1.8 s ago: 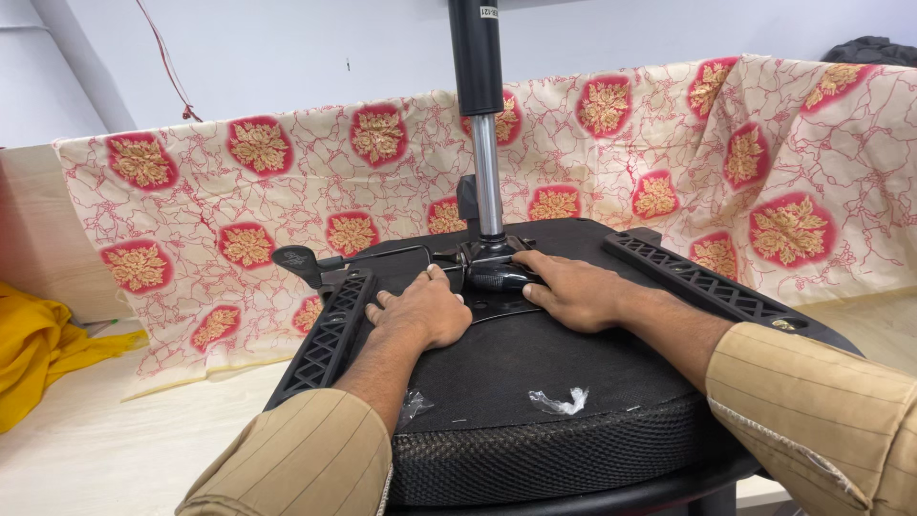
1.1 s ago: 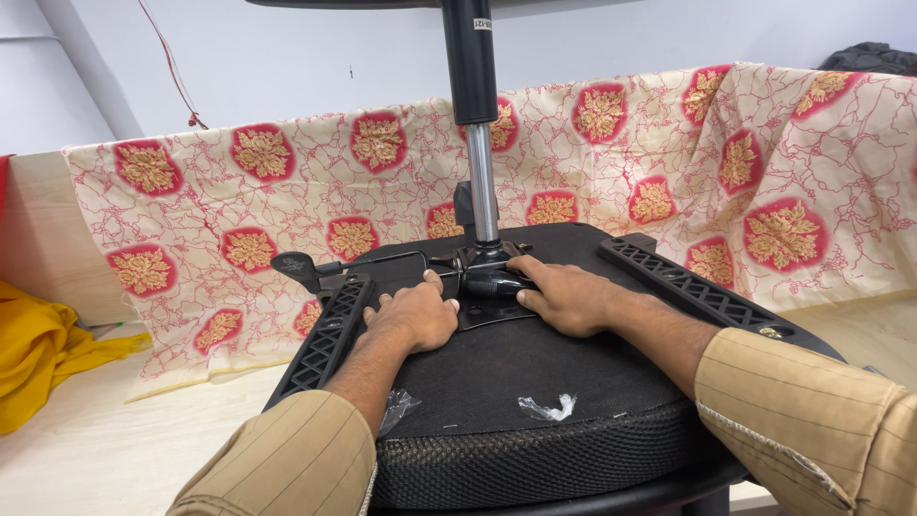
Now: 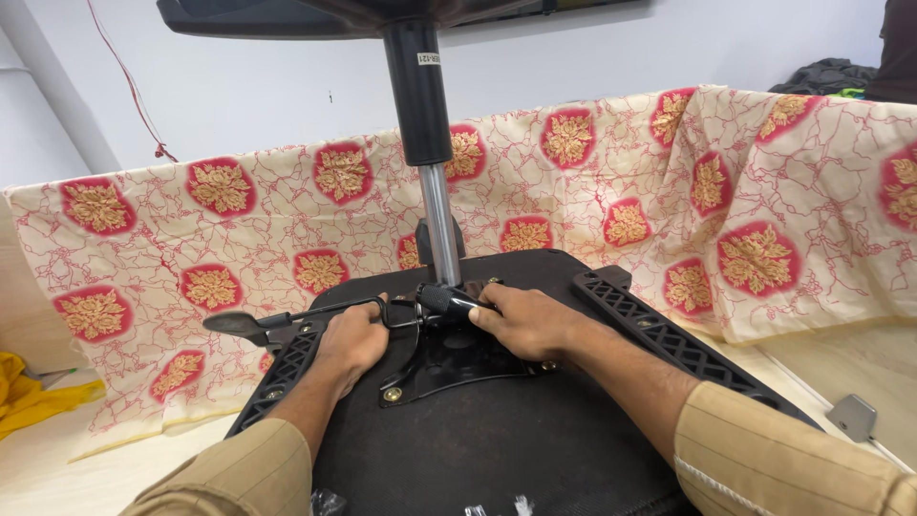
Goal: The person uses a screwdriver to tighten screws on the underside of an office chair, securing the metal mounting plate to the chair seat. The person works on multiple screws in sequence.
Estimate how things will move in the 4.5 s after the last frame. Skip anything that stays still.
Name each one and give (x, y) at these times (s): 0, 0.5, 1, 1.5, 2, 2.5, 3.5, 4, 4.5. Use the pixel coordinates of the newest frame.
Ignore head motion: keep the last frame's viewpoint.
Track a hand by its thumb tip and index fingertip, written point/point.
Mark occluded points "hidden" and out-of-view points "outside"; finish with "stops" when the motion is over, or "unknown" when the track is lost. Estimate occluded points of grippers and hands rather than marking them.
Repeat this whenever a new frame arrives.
black-handled screwdriver: (476, 308) (490, 344) (507, 336) (505, 337) (501, 332) (492, 264) (419, 260) (412, 263) (408, 262)
left hand: (378, 320)/(382, 303) (410, 293)/(414, 312) (416, 289)/(412, 320) (415, 287)/(413, 322) (413, 284)/(411, 318) (410, 285)/(407, 320) (409, 363)/(433, 345) (420, 365)/(434, 344) (427, 369)/(432, 354)
right hand: (472, 313)/(490, 315) (495, 347)/(502, 316) (524, 355)/(514, 321) (525, 347)/(521, 325) (523, 341)/(520, 318) (493, 257)/(484, 257) (401, 156)/(386, 206) (403, 153)/(380, 203) (384, 164)/(381, 205)

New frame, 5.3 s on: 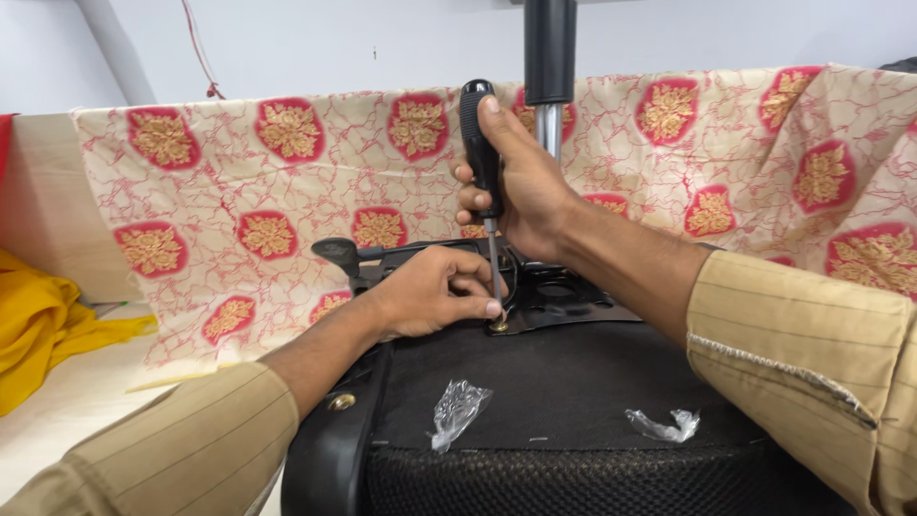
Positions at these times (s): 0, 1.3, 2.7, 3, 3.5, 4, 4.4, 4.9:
right hand: (491, 100)/(464, 126) (462, 58)/(466, 95) (489, 63)/(495, 84) (485, 75)/(487, 90) (477, 81)/(478, 98) (489, 78)/(489, 98) (483, 69)/(478, 94) (463, 61)/(474, 94)

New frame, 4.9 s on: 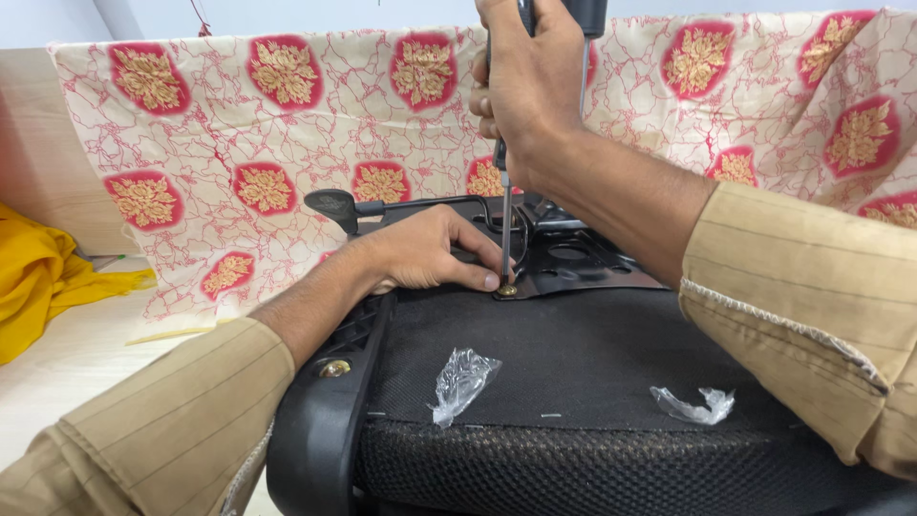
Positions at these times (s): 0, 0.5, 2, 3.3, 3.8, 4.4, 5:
right hand: outside/(492, 33) outside/(503, 37) (503, 19)/(496, 49) (477, 3)/(491, 51) (489, 8)/(497, 41) (464, 12)/(464, 43) (473, 9)/(464, 45)

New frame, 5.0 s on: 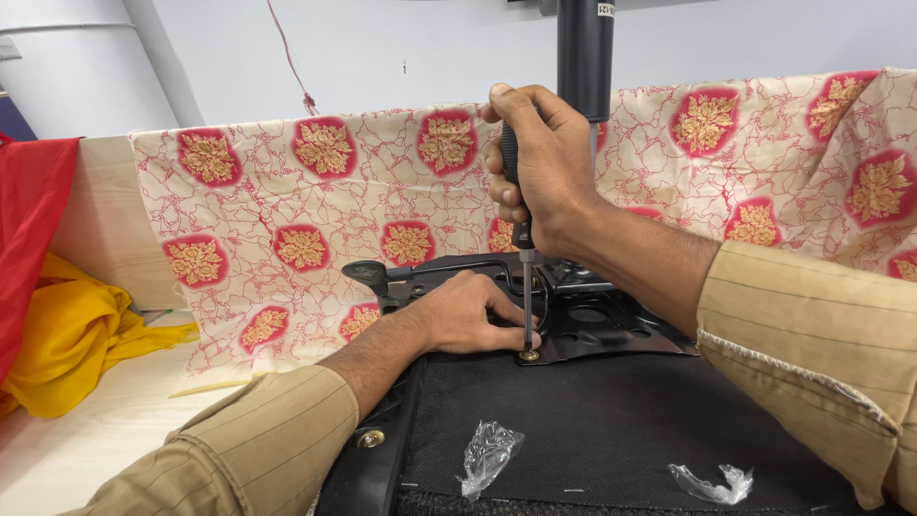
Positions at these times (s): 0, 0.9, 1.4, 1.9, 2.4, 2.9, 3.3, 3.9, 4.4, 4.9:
black-handled screwdriver: (523, 229) (524, 237) (525, 235) (524, 233) (522, 234) (513, 233) (518, 240) (520, 229) (500, 231) (498, 234)
right hand: (497, 95)/(489, 124) (498, 95)/(505, 129) (479, 123)/(506, 145) (515, 89)/(489, 130) (491, 98)/(499, 132) (483, 108)/(477, 134) (492, 101)/(496, 135) (512, 99)/(497, 123) (459, 93)/(459, 125) (455, 96)/(455, 139)

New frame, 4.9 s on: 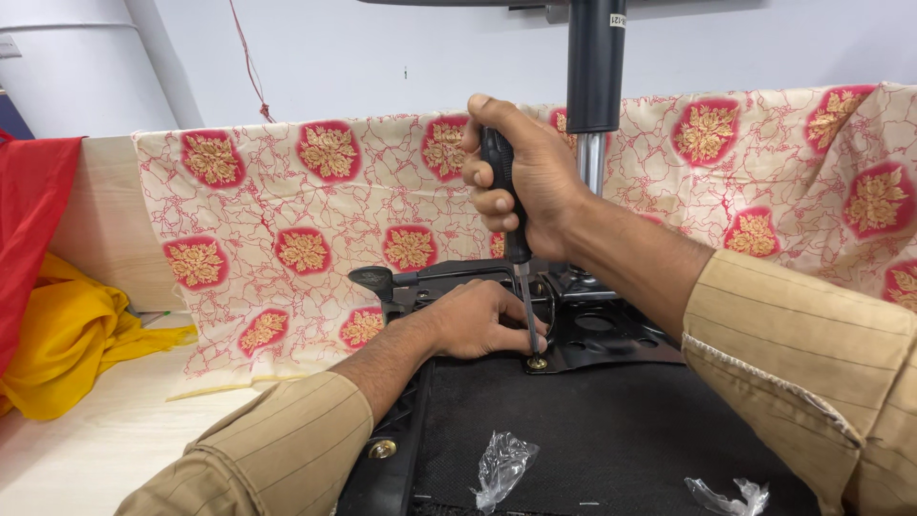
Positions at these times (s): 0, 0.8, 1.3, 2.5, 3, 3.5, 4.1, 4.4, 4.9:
black-handled screwdriver: (516, 241) (530, 242) (536, 239) (525, 240) (522, 238) (532, 240) stops
left hand: (545, 351)/(539, 335) (542, 353)/(539, 336) (542, 350)/(538, 336) (550, 296)/(563, 297) (546, 297)/(555, 303) (541, 304)/(556, 295) (537, 296)/(543, 298) (530, 272)/(550, 270) (539, 282)/(549, 293)
right hand: (476, 105)/(474, 147) (501, 112)/(502, 146) (530, 108)/(511, 136) (499, 97)/(491, 135) (516, 97)/(481, 130) (515, 94)/(506, 136) (509, 97)/(505, 134) (515, 85)/(514, 137) (525, 93)/(506, 133)

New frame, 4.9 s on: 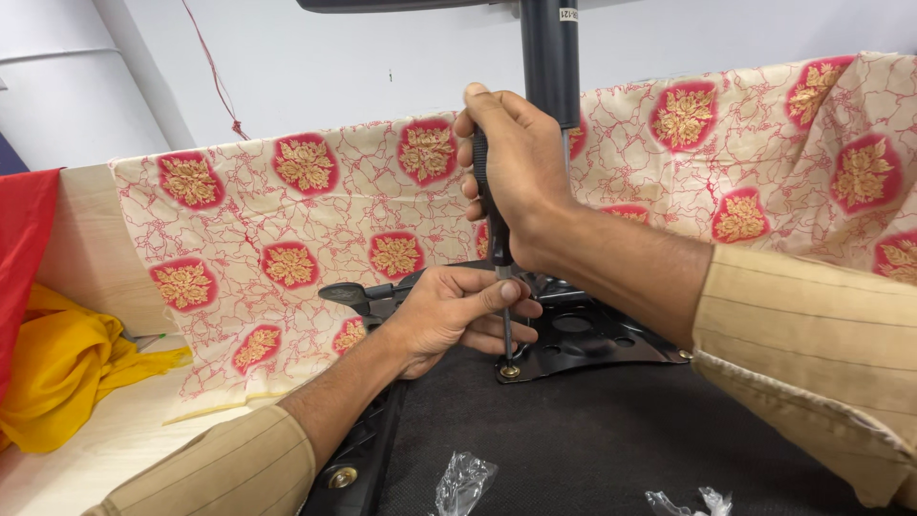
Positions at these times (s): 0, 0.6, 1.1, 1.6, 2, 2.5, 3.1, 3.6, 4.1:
left hand: (511, 286)/(526, 295) (514, 308)/(524, 293) (506, 307)/(522, 287) (509, 308)/(517, 303) (515, 317)/(527, 302) (518, 320)/(523, 312) (516, 318)/(525, 312) (518, 320)/(529, 312) (522, 322)/(527, 318)
right hand: (477, 94)/(462, 137) (466, 111)/(449, 149) (449, 101)/(453, 142) (464, 96)/(462, 140) (453, 87)/(452, 135) (452, 93)/(457, 137) (461, 100)/(452, 140) (458, 88)/(453, 136) (450, 102)/(455, 144)

